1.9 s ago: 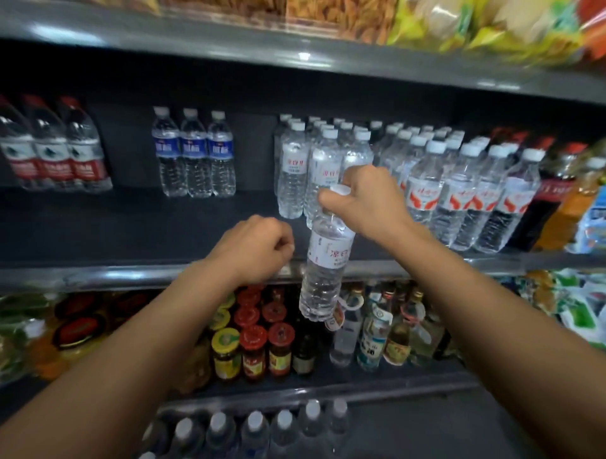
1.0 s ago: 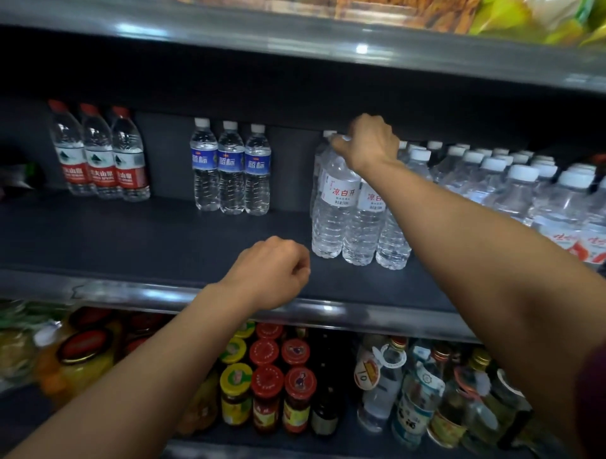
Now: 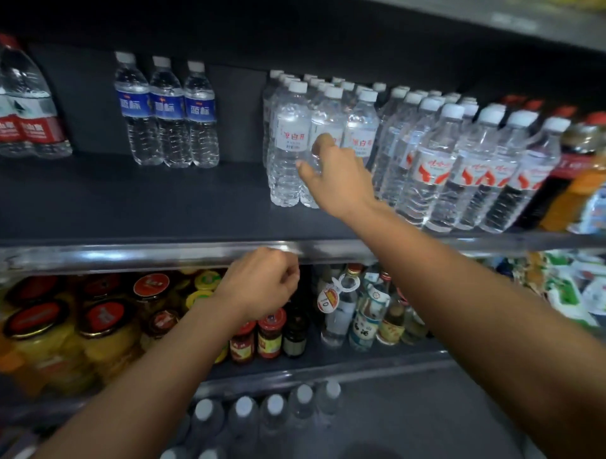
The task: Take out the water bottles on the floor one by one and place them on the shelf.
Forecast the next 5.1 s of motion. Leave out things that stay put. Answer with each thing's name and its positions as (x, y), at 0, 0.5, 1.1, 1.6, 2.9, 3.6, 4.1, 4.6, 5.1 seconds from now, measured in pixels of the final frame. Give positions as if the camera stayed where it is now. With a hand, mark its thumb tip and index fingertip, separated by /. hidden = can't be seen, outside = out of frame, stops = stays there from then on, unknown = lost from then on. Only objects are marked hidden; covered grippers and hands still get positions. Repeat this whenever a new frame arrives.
clear water bottle with white label: (328, 402) (328, 402) (327, 405) (352, 428) (380, 167) (368, 169) (368, 175) stops
left hand: (296, 273)/(295, 277) (319, 437)/(316, 449) outside (323, 452)/outside (356, 203)/(352, 212) (354, 213)/(352, 219) (351, 223)/(353, 230) (314, 369)/(314, 375) outside
right hand: (301, 160)/(318, 150) (334, 380)/(339, 376) (326, 405)/(322, 375) (350, 393)/(363, 386) (386, 103)/(411, 107) (373, 106)/(382, 99) (386, 123)/(405, 103) (324, 348)/(328, 331) (308, 421)/(316, 387)

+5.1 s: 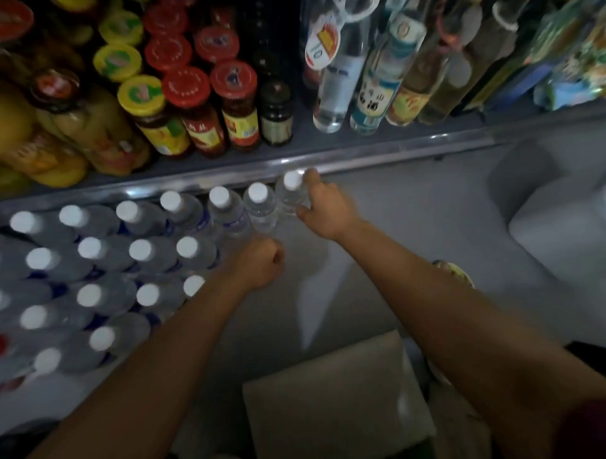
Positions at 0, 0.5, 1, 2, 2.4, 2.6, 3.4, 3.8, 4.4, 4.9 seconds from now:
clear water bottle with white label: (292, 192) (290, 196) (310, 217) hidden hidden hidden hidden hidden hidden hidden
clear water bottle with white label: (261, 206) (261, 206) (261, 206) (261, 206) (261, 206) (261, 206) (261, 206) (261, 206) (258, 206) (280, 200)
left hand: (279, 261)/(278, 266) (279, 263)/(277, 265) (266, 238)/(257, 247) unknown
right hand: (297, 206)/(307, 172) (292, 191)/(295, 165) (307, 189)/(326, 176) unknown

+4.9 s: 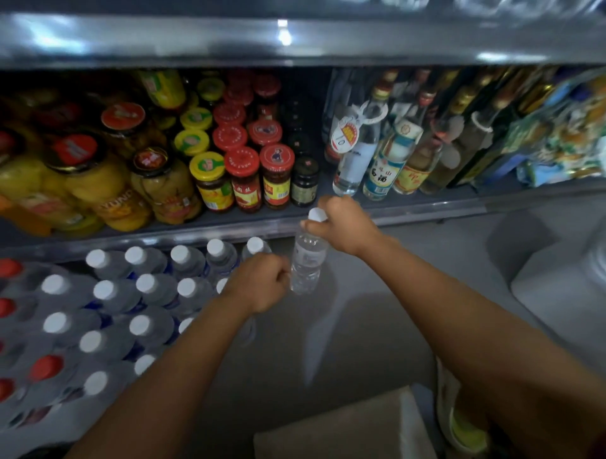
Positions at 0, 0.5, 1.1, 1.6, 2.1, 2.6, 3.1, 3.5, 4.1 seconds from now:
clear water bottle with white label: (309, 252) (316, 141) outside outside outside outside stops
water bottle with blue label: (245, 329) (245, 329) (245, 329) (245, 329) (245, 329) (245, 329) (245, 329) (245, 329) (230, 333)
left hand: (285, 273)/(284, 280) (256, 158)/(260, 169) outside outside outside outside (213, 178)/(215, 185) (202, 313)/(206, 321) (213, 356)/(215, 360)
right hand: (301, 222)/(327, 220) (330, 75)/(351, 77) unknown

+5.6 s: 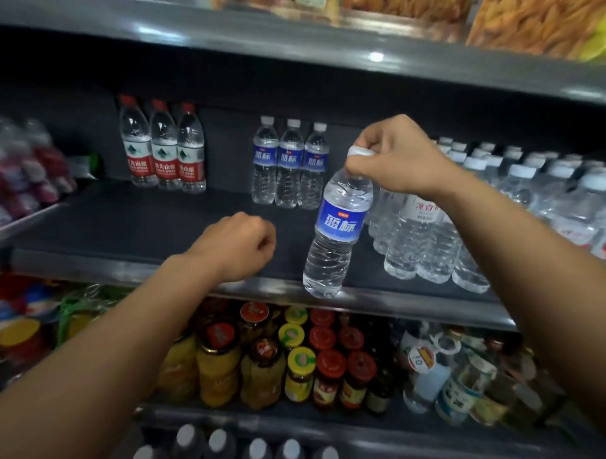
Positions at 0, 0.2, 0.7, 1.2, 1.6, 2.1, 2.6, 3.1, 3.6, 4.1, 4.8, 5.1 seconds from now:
water bottle with blue label: (338, 223) (345, 199) (337, 178) (338, 173) (340, 171) (342, 171) (333, 193) stops
left hand: (268, 245)/(270, 253) (281, 225)/(282, 230) (286, 212)/(287, 214) (292, 211)/(293, 213) (292, 211)/(293, 213) (295, 203)/(294, 204) (272, 221)/(276, 224) (248, 415)/(247, 420) outside outside outside outside
right hand: (346, 166)/(356, 169) (348, 139)/(354, 146) (326, 136)/(336, 125) (331, 139)/(333, 124) (338, 138)/(343, 126) (337, 141)/(338, 128) (324, 166)/(320, 161) (282, 429)/(273, 428) outside outside outside outside

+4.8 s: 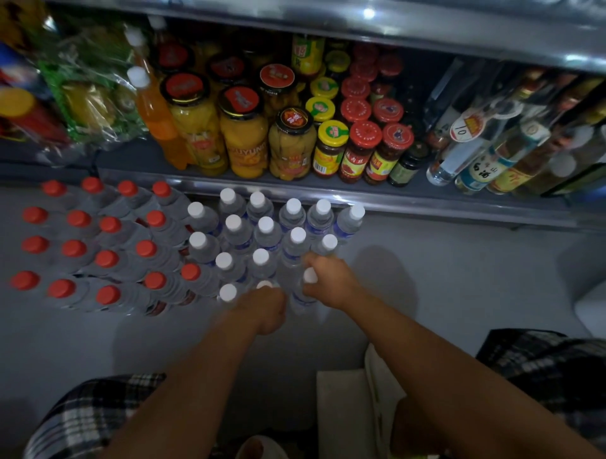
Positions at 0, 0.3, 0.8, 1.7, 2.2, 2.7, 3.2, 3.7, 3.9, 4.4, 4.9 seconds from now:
water bottle with blue label: (304, 289) (322, 259) (407, 9) outside outside outside outside stops
water bottle with blue label: (265, 286) (265, 286) (265, 286) (265, 286) (265, 286) (265, 286) (265, 286) (265, 286) (265, 286) (265, 286) (263, 302)
left hand: (281, 308)/(279, 309) (280, 284)/(272, 292) (295, 85)/(291, 96) outside outside outside outside (293, 32)/(294, 42) (272, 149)/(272, 155) (247, 305)/(243, 312) (245, 310)/(242, 316)
right hand: (304, 285)/(308, 269) (324, 237)/(332, 227) outside outside outside outside outside outside (297, 144)/(290, 132) (261, 300)/(254, 272) (265, 301)/(260, 283)

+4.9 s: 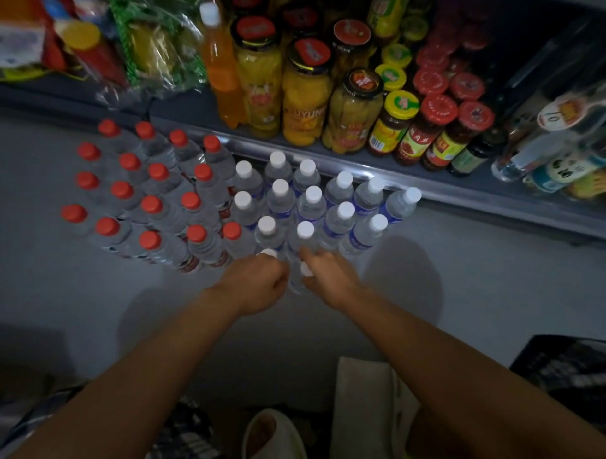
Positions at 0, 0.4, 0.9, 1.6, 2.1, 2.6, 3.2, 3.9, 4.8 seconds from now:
water bottle with blue label: (302, 273) (343, 249) outside outside outside outside outside hidden hidden
left hand: (285, 277)/(281, 282) (310, 217)/(303, 224) outside outside outside outside outside (253, 203)/(255, 212) (226, 283)/(231, 286)
right hand: (303, 273)/(301, 254) (349, 219)/(366, 216) outside outside outside outside outside (276, 197)/(267, 193) (263, 268)/(260, 242)

